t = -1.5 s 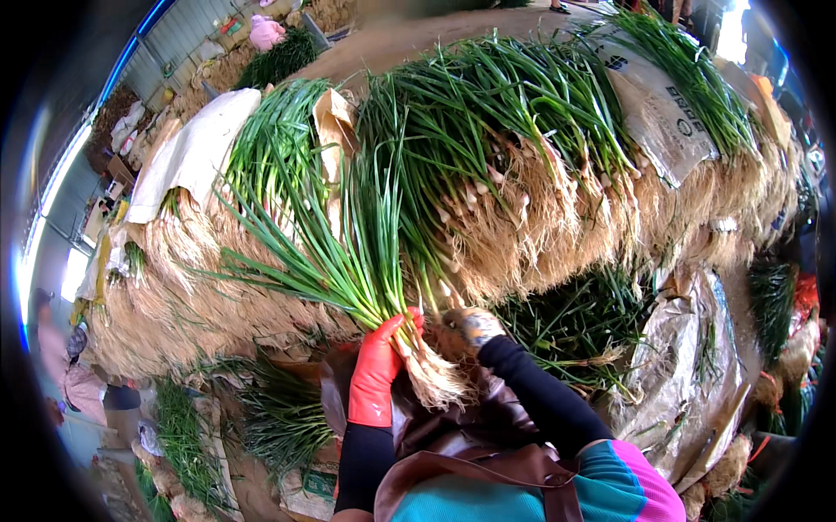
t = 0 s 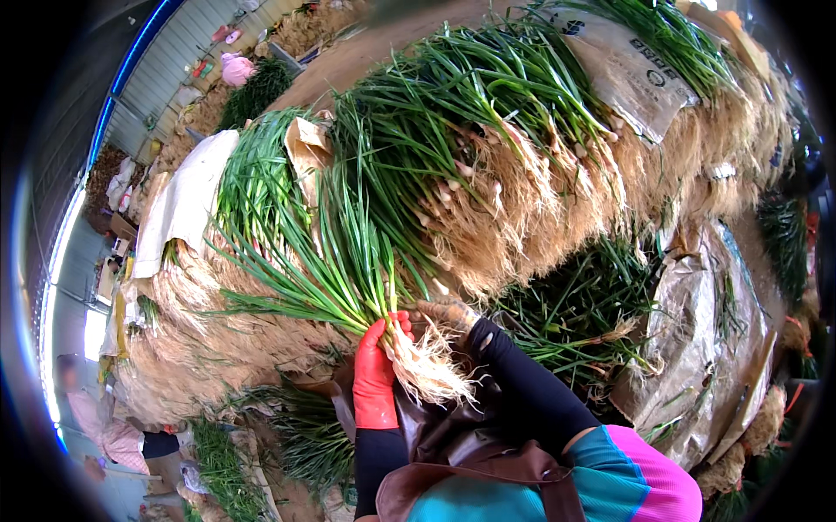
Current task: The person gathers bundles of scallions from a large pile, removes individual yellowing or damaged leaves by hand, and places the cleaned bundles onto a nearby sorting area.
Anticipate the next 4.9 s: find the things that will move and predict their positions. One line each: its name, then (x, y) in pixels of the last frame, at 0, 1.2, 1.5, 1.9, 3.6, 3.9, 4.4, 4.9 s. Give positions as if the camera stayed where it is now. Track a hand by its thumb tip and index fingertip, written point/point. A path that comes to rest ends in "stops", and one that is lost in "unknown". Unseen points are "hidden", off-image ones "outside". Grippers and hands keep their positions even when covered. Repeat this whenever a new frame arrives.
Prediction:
right hand: (418, 304)/(410, 308) (433, 292)/(433, 300) (416, 301)/(414, 295) (542, 345)/(549, 338) (485, 322)/(482, 319) (441, 286)/(448, 284) (396, 276)/(410, 271) (438, 276)/(447, 262)

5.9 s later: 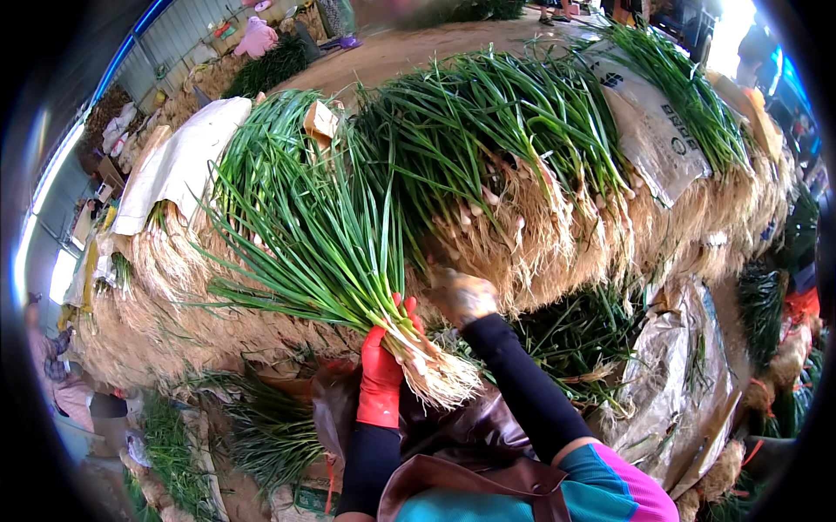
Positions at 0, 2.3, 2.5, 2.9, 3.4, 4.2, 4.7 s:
large bunch of scallions: (357, 284) (368, 299) (364, 293) (370, 295) (421, 279) (411, 271) (406, 277)
left hand: (380, 322)/(398, 299) (372, 330)/(397, 311) (377, 331)/(403, 315) (392, 331)/(419, 314) (464, 306)/(487, 284) (467, 287)/(489, 261) (473, 303)/(487, 287)
right hand: (433, 290)/(445, 275) (419, 294)/(412, 297) (415, 288)/(410, 296) (504, 318)/(504, 318) (555, 307)/(556, 281) (580, 309)/(575, 274) (521, 302)/(538, 275)

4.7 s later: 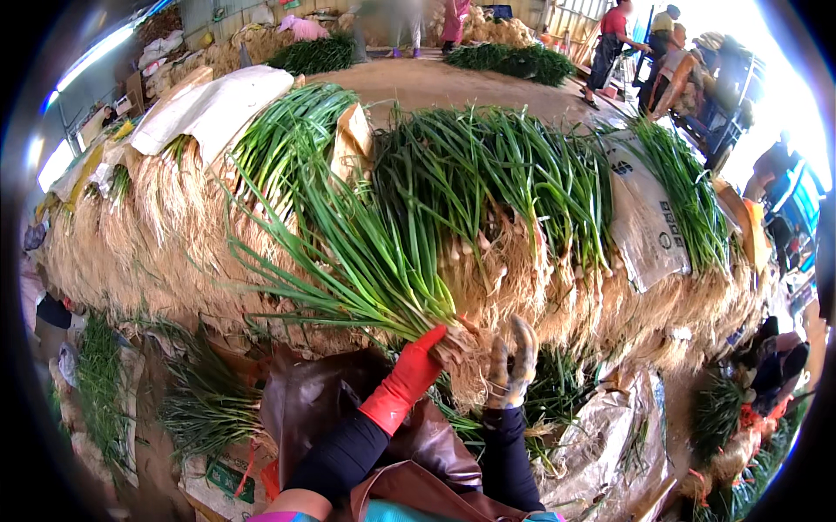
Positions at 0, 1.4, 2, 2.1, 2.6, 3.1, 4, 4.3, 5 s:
large bunch of scallions: (385, 290) (377, 310) (419, 310) (435, 317) (449, 319) (137, 381) (171, 441) (181, 434) (198, 473)
single scallion stalk: hidden (646, 364) (539, 419) (539, 419) (539, 419) hidden hidden hidden hidden
left hand: (440, 331)/(456, 320) (430, 340)/(446, 330) (424, 337)/(448, 336) (414, 334)/(438, 328) (393, 357)/(429, 345) (233, 467)/(238, 439) (256, 509)/(249, 490) (260, 508)/(259, 494) outside/(250, 515)
right hand: (485, 339)/(507, 318) (601, 403)/(598, 403) (418, 376)/(439, 346) (422, 396)/(446, 361) (413, 428)/(427, 396) (298, 490)/(270, 481) (173, 251)/(175, 263) (180, 274)/(172, 255) (236, 173)/(238, 161)

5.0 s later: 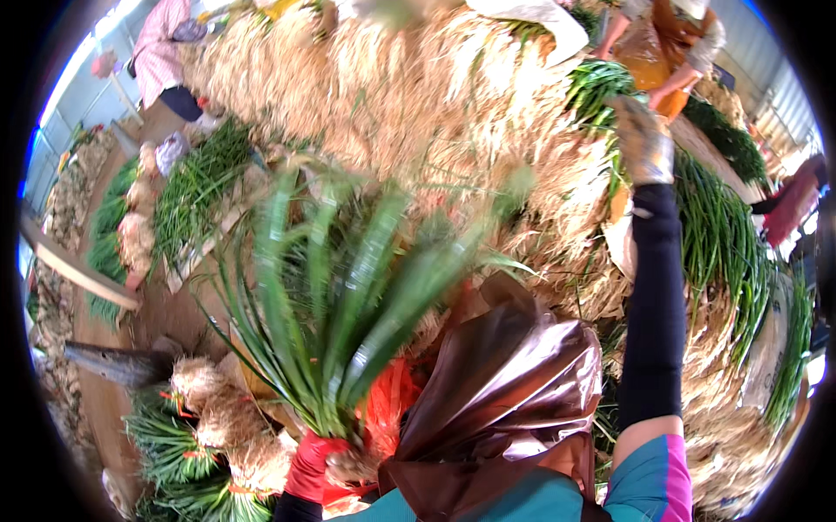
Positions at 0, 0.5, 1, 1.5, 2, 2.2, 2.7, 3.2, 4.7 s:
large bunch of scallions: (333, 352) (345, 272) (358, 272) (359, 251) (433, 288) stops
left hand: (347, 441)/(355, 418) (374, 289)/(384, 288) (381, 314)/(386, 317) (401, 295)/(391, 300) (643, 251)/(660, 229) (735, 305)/(783, 273) (769, 226)/(806, 185) unknown
right hand: (615, 113)/(614, 103) (690, 302)/(689, 296) (624, 439)/(624, 434) (637, 369)/(640, 377) (746, 441)/(761, 432) (749, 454)/(762, 444) (756, 454)/(769, 441) (747, 461)/(760, 443) (650, 333)/(643, 322)

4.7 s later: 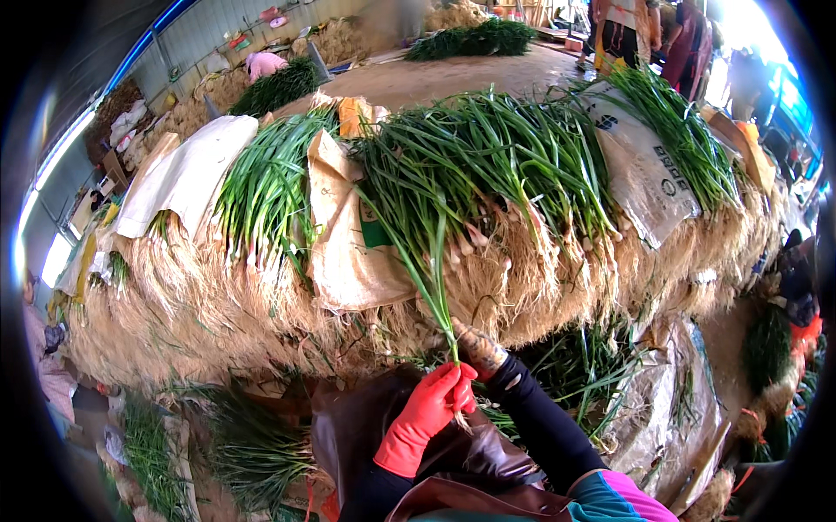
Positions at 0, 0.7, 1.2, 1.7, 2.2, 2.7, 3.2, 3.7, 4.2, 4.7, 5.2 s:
small bunch of scallions: (438, 307) (397, 279) (431, 289) (470, 309) (403, 300) (420, 291) (419, 316) (387, 285) (390, 299) stops
left hand: (452, 366)/(470, 375) (412, 327)/(436, 330) (476, 307)/(493, 298) (488, 343)/(497, 348) (443, 326)/(467, 316) (447, 317)/(466, 313) (427, 365)/(455, 385) (419, 311)/(438, 306) (418, 325)/(433, 332) (406, 315)/(418, 304) (408, 331)/(417, 328)
right hand: (455, 327)/(443, 323) (482, 340)/(484, 336) (510, 313)/(514, 310) (498, 329)/(494, 313) (533, 257)/(542, 256) (515, 331)/(516, 324) (436, 323)/(422, 325) (469, 250)/(484, 257) (429, 314)/(432, 305) (444, 291)/(450, 288) (417, 298)/(423, 288)

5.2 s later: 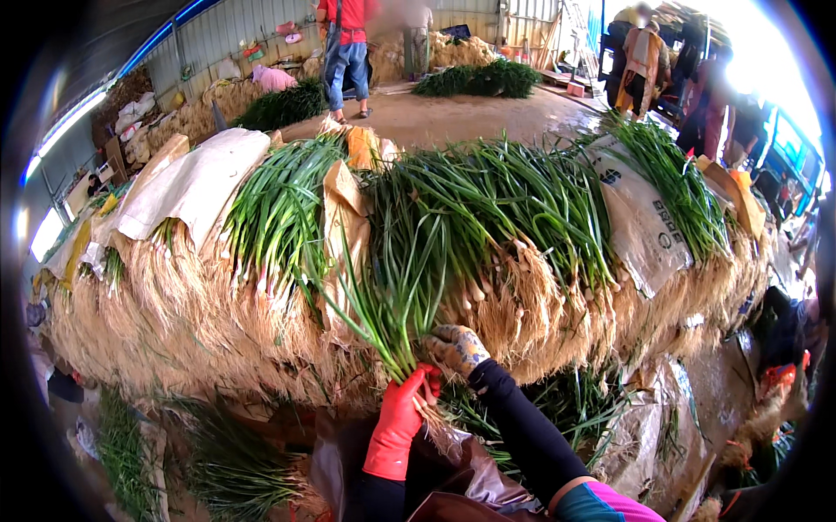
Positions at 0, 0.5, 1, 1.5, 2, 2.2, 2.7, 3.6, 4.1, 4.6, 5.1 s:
small bunch of scallions: (396, 339) (406, 337) (409, 350) (416, 352) (412, 359) (410, 355) (408, 358) (381, 340) (368, 333) (395, 349) (388, 347)
left hand: (418, 370)/(426, 368) (423, 359)/(436, 355) (423, 385)/(433, 384) (436, 390)/(450, 395) (432, 391)/(440, 391) (435, 390)/(446, 394) (436, 393)/(442, 391) (410, 374)/(423, 352) (398, 369)/(413, 363) (409, 381)/(417, 388) (399, 384)/(409, 392)
right hand: (426, 338)/(431, 329) (452, 380)/(458, 374) (446, 342)/(442, 343) (439, 354)/(438, 351) (452, 376)/(447, 377) (448, 353)/(439, 347) (446, 366)/(447, 361) (479, 299)/(482, 298) (440, 317)/(447, 315) (436, 343)/(420, 345) (404, 360)/(399, 359)

